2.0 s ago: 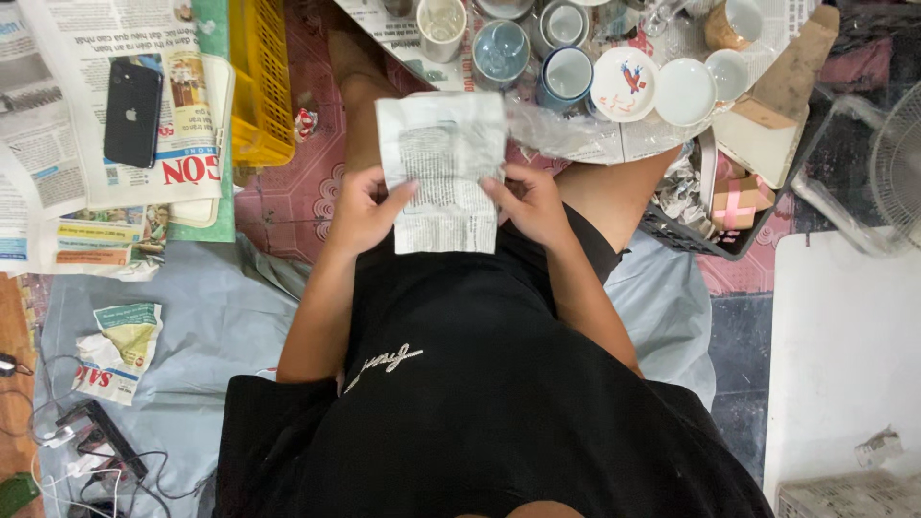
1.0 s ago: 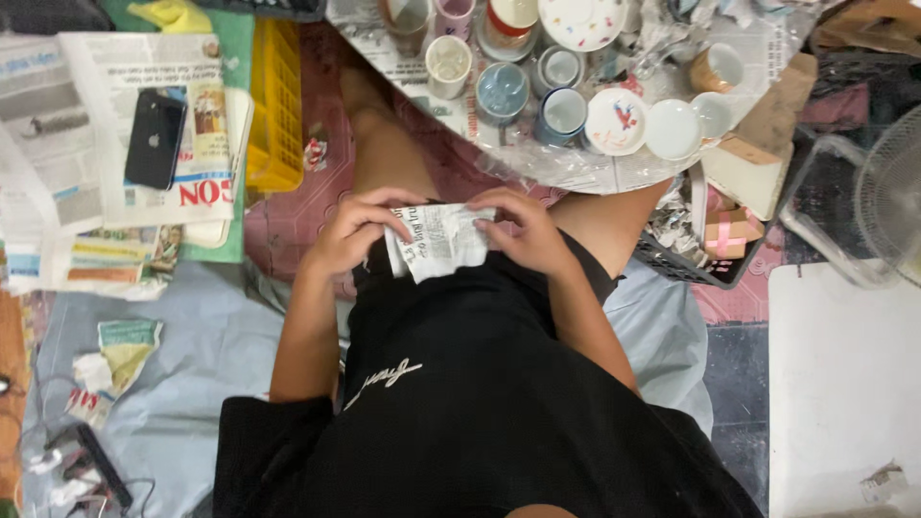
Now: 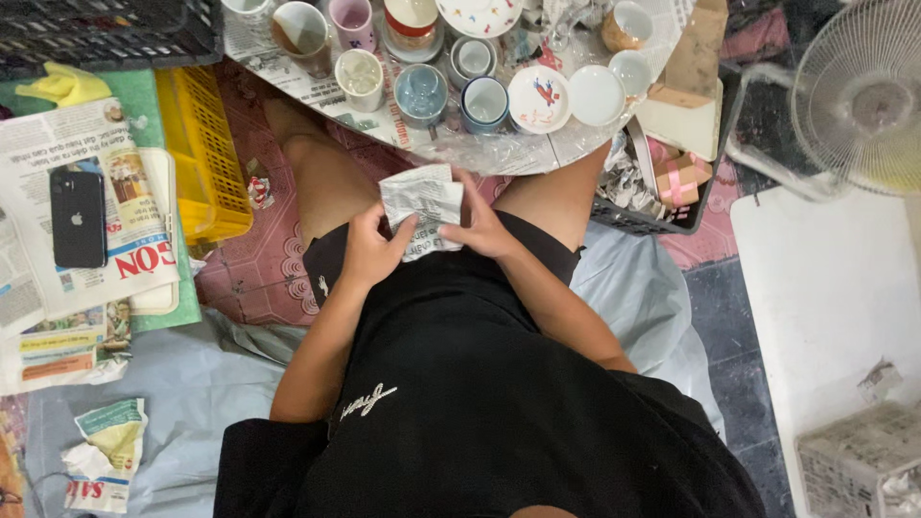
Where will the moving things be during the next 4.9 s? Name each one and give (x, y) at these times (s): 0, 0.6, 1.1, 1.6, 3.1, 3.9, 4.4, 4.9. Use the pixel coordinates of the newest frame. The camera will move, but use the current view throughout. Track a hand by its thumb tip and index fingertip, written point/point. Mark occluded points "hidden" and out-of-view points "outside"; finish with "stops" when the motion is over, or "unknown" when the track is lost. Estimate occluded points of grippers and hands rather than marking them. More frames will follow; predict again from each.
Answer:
small piece of newspaper: (423, 210) (432, 201) (428, 207) (428, 203) (427, 185) (431, 201) (427, 195) (429, 191)
left hand: (414, 220)/(412, 211) (414, 204)/(415, 196) (406, 204)/(406, 191) (396, 204)/(405, 210) (412, 203)/(409, 187) (405, 204)/(416, 196) (397, 206)/(415, 199) (409, 194)/(415, 185)
right hand: (438, 231)/(445, 171) (448, 197)/(443, 193) (446, 198)/(440, 185) (458, 190)/(456, 191) (445, 190)/(443, 181) (453, 193)/(447, 191) (444, 202)/(440, 188) (443, 194)/(443, 169)

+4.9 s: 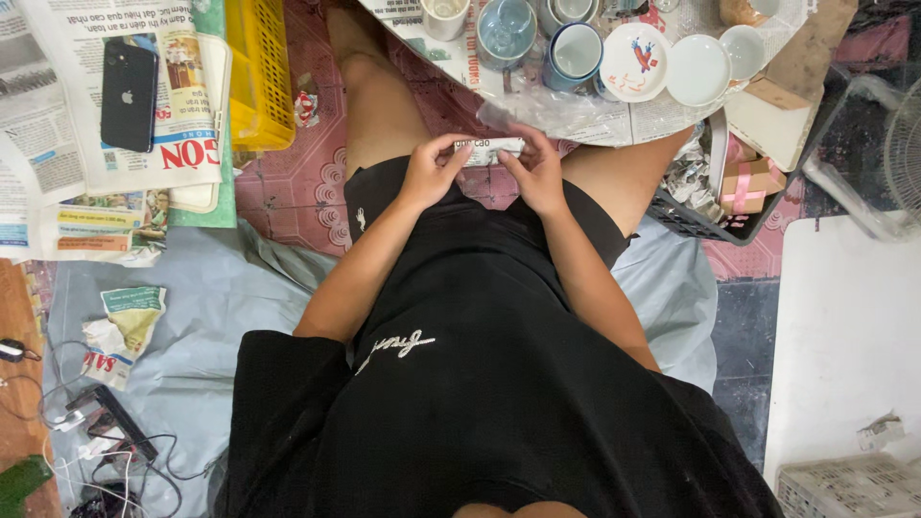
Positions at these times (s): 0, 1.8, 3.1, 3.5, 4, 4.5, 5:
small piece of newspaper: (488, 150) (491, 172) (455, 190) (472, 210) (474, 172) (363, 6) hidden
black smartphone: (128, 95) (143, 128) (146, 105) stops
left hand: (467, 149)/(475, 140) (140, 89)/(138, 92) (442, 194)/(451, 179) (450, 201)/(471, 200) (459, 174)/(465, 157) outside outside
right hand: (502, 156)/(508, 129) (508, 159)/(505, 154) (501, 189)/(480, 143) (482, 213)/(473, 182) (487, 182)/(484, 160) (462, 118)/(498, 52) (454, 102)/(488, 21)

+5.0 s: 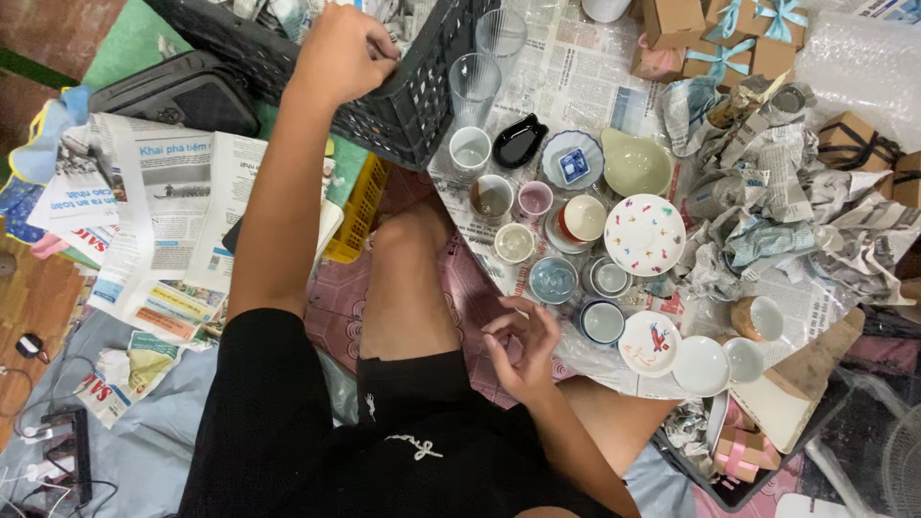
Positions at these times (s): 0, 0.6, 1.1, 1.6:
left hand: (391, 58)/(390, 48) (377, 68)/(371, 73) (548, 292)/(593, 277) (625, 301)/(653, 291)
right hand: (491, 338)/(535, 307) (496, 353)/(538, 328) (542, 397)/(562, 385) (602, 361)/(616, 341)

